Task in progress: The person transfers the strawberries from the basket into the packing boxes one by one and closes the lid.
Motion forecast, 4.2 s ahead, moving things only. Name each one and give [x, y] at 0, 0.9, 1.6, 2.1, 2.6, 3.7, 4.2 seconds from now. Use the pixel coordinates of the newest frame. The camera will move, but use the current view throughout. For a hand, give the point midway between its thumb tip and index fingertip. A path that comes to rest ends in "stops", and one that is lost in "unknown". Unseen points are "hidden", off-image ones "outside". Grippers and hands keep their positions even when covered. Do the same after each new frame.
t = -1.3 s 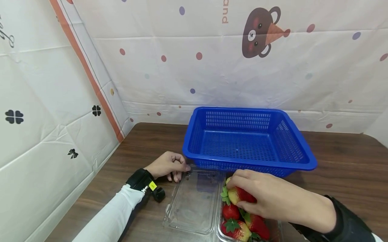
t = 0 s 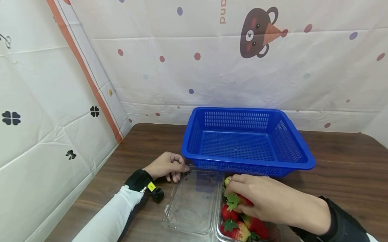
red and yellow strawberry: [239, 202] [241, 205] [244, 212] stops
right hand: [233, 208] [236, 212] [234, 189] [247, 181] [258, 184] [267, 182] [266, 183]

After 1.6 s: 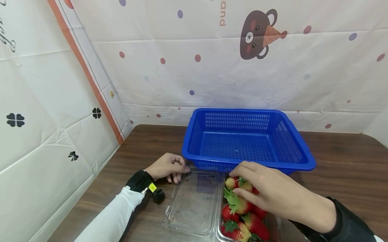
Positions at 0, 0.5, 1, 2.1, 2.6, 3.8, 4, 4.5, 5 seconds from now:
left hand: [187, 172] [187, 172] [187, 172] [186, 171] [181, 167] [183, 172] [185, 173] [193, 176] [200, 178]
right hand: [234, 190] [248, 182] [258, 185] [267, 183] [267, 183] stops

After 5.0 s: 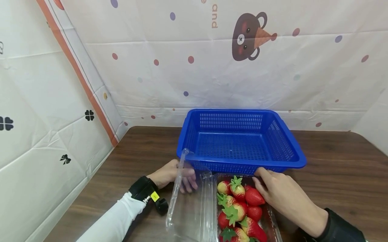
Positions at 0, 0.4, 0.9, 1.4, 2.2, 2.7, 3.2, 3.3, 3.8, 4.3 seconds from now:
clear plastic clamshell box: [223, 207] [236, 207] [240, 208] [240, 208] [239, 209] [235, 211] [231, 211] stops
left hand: [195, 179] [203, 184] [209, 187] stops
right hand: [258, 183] [257, 184] [258, 184] [256, 184] [255, 185] [253, 180] [252, 181] stops

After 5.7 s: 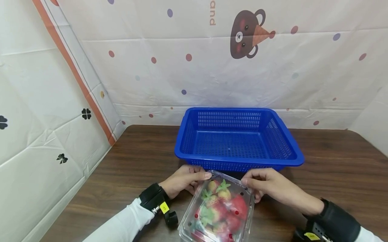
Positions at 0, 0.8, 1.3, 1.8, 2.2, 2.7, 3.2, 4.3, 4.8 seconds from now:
clear plastic clamshell box: [219, 210] [216, 211] [226, 207] [230, 206] [228, 207] [235, 205] [236, 204] [234, 195] [233, 195]
left hand: [208, 180] [210, 179] [207, 187] [207, 187] [207, 180] [201, 180] [196, 193] [195, 214] [196, 215]
right hand: [246, 185] [240, 187] [254, 187] [255, 184] [256, 186] [265, 189] [268, 189] [267, 187] [266, 186]

